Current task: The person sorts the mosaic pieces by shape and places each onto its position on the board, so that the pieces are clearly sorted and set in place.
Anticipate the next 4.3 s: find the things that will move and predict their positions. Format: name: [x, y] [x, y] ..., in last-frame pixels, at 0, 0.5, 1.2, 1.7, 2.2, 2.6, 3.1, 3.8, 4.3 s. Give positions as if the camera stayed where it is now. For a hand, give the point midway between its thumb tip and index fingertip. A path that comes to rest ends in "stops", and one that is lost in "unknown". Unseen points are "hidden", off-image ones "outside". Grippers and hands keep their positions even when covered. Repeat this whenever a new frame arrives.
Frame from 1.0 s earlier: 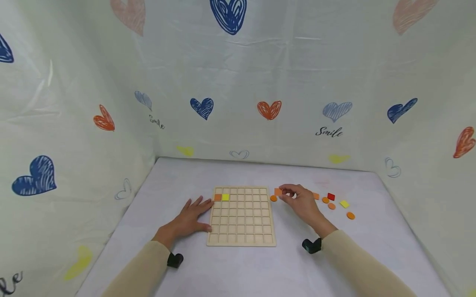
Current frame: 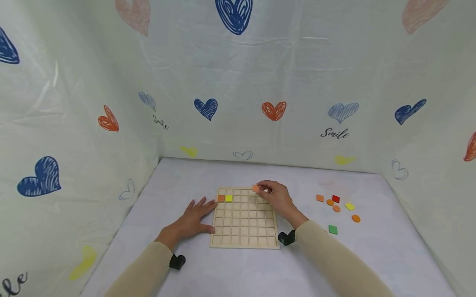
orange square tile: [256, 189] [244, 190] [237, 197] stops
right hand: [254, 191] [242, 192] [235, 198] [234, 200] [234, 200] [234, 200] [241, 196] [299, 202] [331, 219]

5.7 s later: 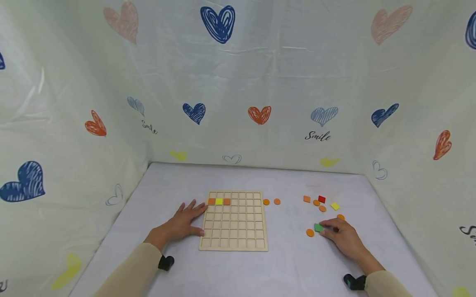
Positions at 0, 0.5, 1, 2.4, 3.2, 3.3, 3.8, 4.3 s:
green square tile: [318, 228] [317, 223] [314, 218] [296, 207] [280, 202] [278, 201] [268, 197] [260, 196]
right hand: [320, 231] [319, 226] [317, 221] [298, 210] [281, 204] [279, 203] [268, 200] [260, 197]

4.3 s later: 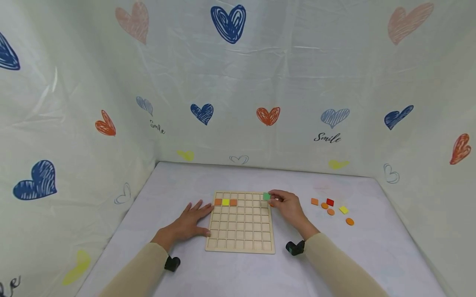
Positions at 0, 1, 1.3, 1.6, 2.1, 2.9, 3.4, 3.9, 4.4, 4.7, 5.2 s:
green square tile: [267, 197] [250, 195] [246, 196] [244, 197] [242, 200] stops
right hand: [267, 199] [250, 197] [245, 198] [243, 198] [240, 202] [239, 203] [239, 204] [239, 205] [240, 203] [242, 200] [259, 197]

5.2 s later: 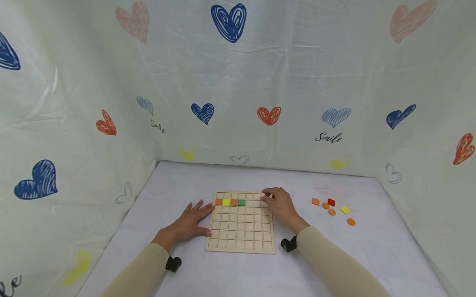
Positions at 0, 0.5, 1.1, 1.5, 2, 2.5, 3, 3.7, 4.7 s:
orange square tile: [316, 201] [316, 201] [316, 201] [316, 201] [316, 201] [316, 201] [315, 196] [309, 194] [298, 191]
right hand: [260, 197] [292, 194] [314, 199] [319, 203] [318, 204] [318, 203] [318, 198] [311, 196] [299, 193]

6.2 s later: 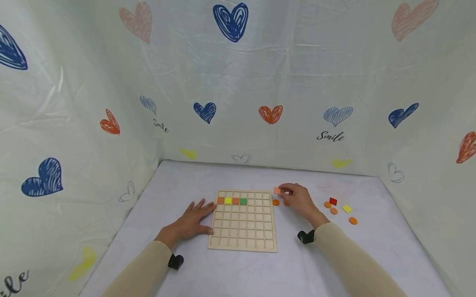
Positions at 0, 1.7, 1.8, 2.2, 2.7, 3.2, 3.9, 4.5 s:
orange square tile: [277, 191] [251, 200] stops
right hand: [277, 193] [250, 202] [250, 203] [250, 204] [250, 203] [250, 203] [250, 201] [264, 196]

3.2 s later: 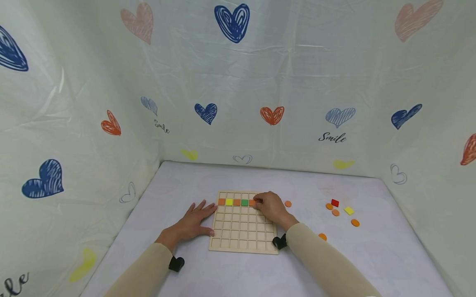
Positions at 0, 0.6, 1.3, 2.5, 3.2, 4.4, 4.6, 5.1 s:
right hand: [251, 204] [251, 202] [266, 197] [333, 197] [339, 203] [341, 205] [340, 204] [335, 200]

